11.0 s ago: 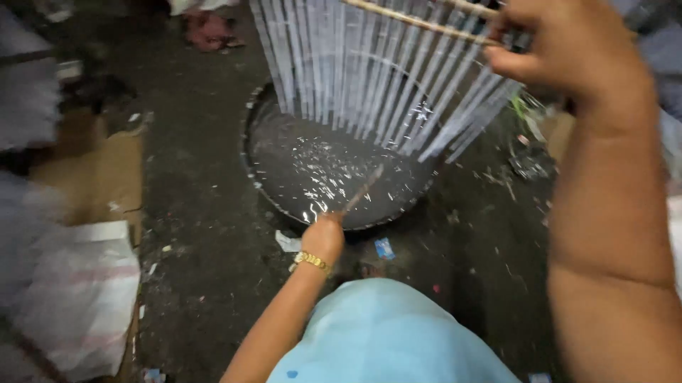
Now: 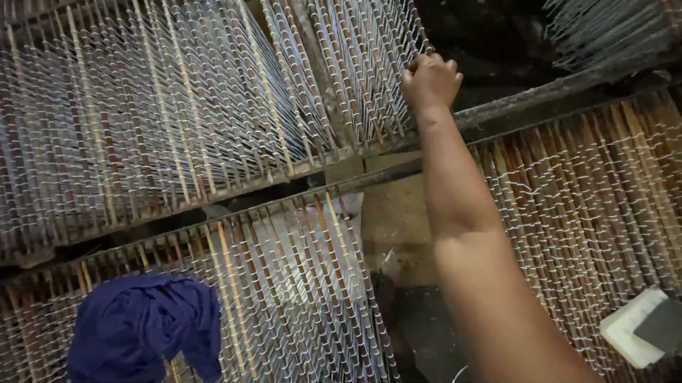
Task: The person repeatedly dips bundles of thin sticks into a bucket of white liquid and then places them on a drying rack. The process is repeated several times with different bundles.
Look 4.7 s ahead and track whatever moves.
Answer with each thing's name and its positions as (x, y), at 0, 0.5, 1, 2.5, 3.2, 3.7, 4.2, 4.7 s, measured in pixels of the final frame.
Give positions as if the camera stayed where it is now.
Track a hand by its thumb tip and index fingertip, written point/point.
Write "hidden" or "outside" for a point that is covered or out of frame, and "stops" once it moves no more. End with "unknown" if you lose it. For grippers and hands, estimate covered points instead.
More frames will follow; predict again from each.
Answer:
thin wooden stick: hidden hidden hidden (266, 377) (281, 338) (292, 348) (281, 359) (272, 346)
bundle of rods with hanging white wicks: hidden hidden hidden (493, 273) (493, 273) (493, 273) (492, 276) (489, 257)
small white candle: hidden hidden hidden (543, 351) (672, 296) (660, 307) stops
right hand: (407, 71)/(416, 69) (418, 67)/(426, 66) (559, 241)/(560, 240) (529, 322)/(543, 325) (620, 279)/(626, 283) (539, 365)/(537, 363) (517, 366)/(520, 348) (504, 338)/(506, 334)

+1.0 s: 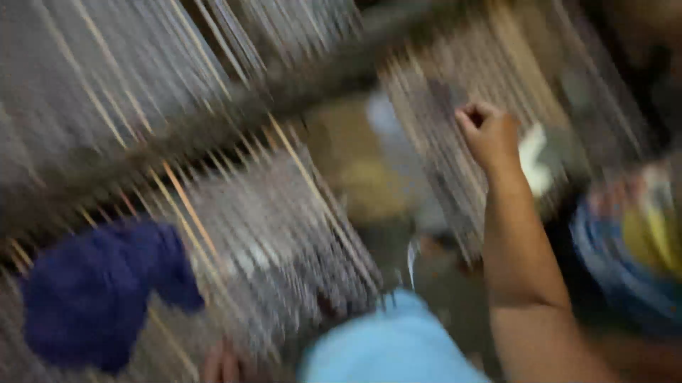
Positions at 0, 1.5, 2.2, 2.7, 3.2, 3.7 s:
thin wooden stick: hidden (235, 289) (243, 261) (254, 262) (246, 272) (236, 275)
small white candle: hidden (457, 198) (534, 136) (526, 142) stops
left hand: (227, 351)/(224, 341) outside/(232, 364) (240, 361)/(240, 342) (244, 362)/(245, 340) (228, 378)/(233, 353) (219, 370)/(219, 350)
right hand: (455, 118)/(456, 119) (452, 202)/(462, 201) (509, 153)/(513, 155) (465, 233)/(464, 233) (449, 239)/(449, 225) (436, 221)/(437, 218)

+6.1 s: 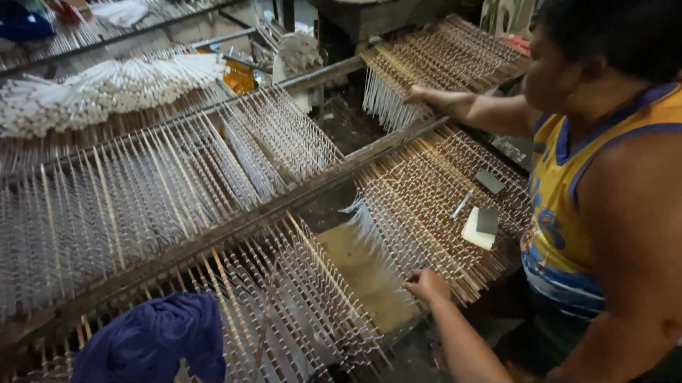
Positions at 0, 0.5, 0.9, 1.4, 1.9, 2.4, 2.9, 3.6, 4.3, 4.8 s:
thin wooden stick: hidden hidden hidden (231, 377) outside outside outside outside hidden hidden
bundle of rods with hanging white wicks: (384, 236) (388, 228) (394, 232) (423, 244) outside outside outside hidden hidden hidden
right hand: (405, 285)/(408, 283) (413, 273)/(418, 272) (430, 269)/(438, 265) (513, 306)/(523, 302) outside outside unknown

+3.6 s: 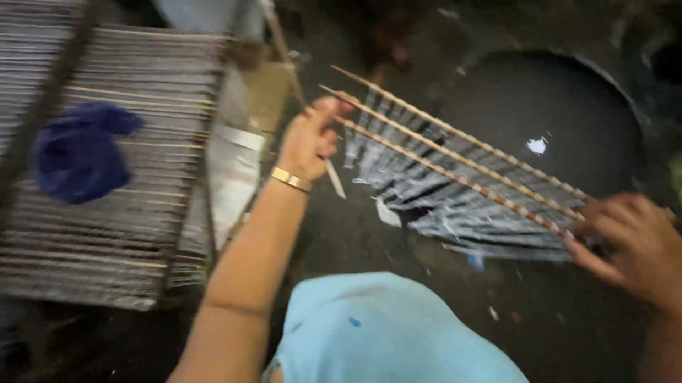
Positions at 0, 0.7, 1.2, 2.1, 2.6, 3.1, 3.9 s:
thin wooden stick: (283, 53) (370, 10) (530, 36) outside (405, 136) (364, 286) (370, 269)
bundle of rods with hanging white wicks: (453, 176) (500, 158) (542, 144) (598, 95) (598, 89) (532, 141) (547, 129)
left hand: (335, 105)/(342, 102) (394, 54)/(400, 59) (458, 84)/(482, 68) (601, 120)/(643, 104) (422, 183)/(419, 172) (379, 320)/(371, 328) (386, 309)/(383, 301)
right hand: (568, 244)/(577, 234) (620, 242)/(633, 235) (655, 237)/(664, 231) outside outside (580, 202)/(589, 200) (619, 164)/(631, 160)

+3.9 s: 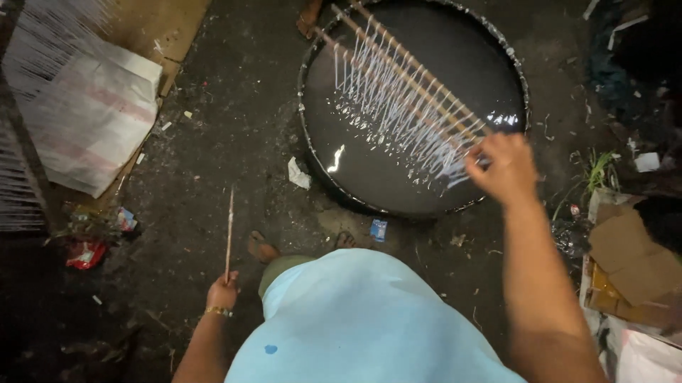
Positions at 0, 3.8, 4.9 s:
thin wooden stick: (229, 234) (230, 249) (226, 143)
left hand: (236, 277)/(239, 268) (223, 278)/(221, 268) (202, 218)/(209, 212)
right hand: (467, 160)/(477, 157) (439, 172)/(448, 171) (441, 169)/(445, 167)

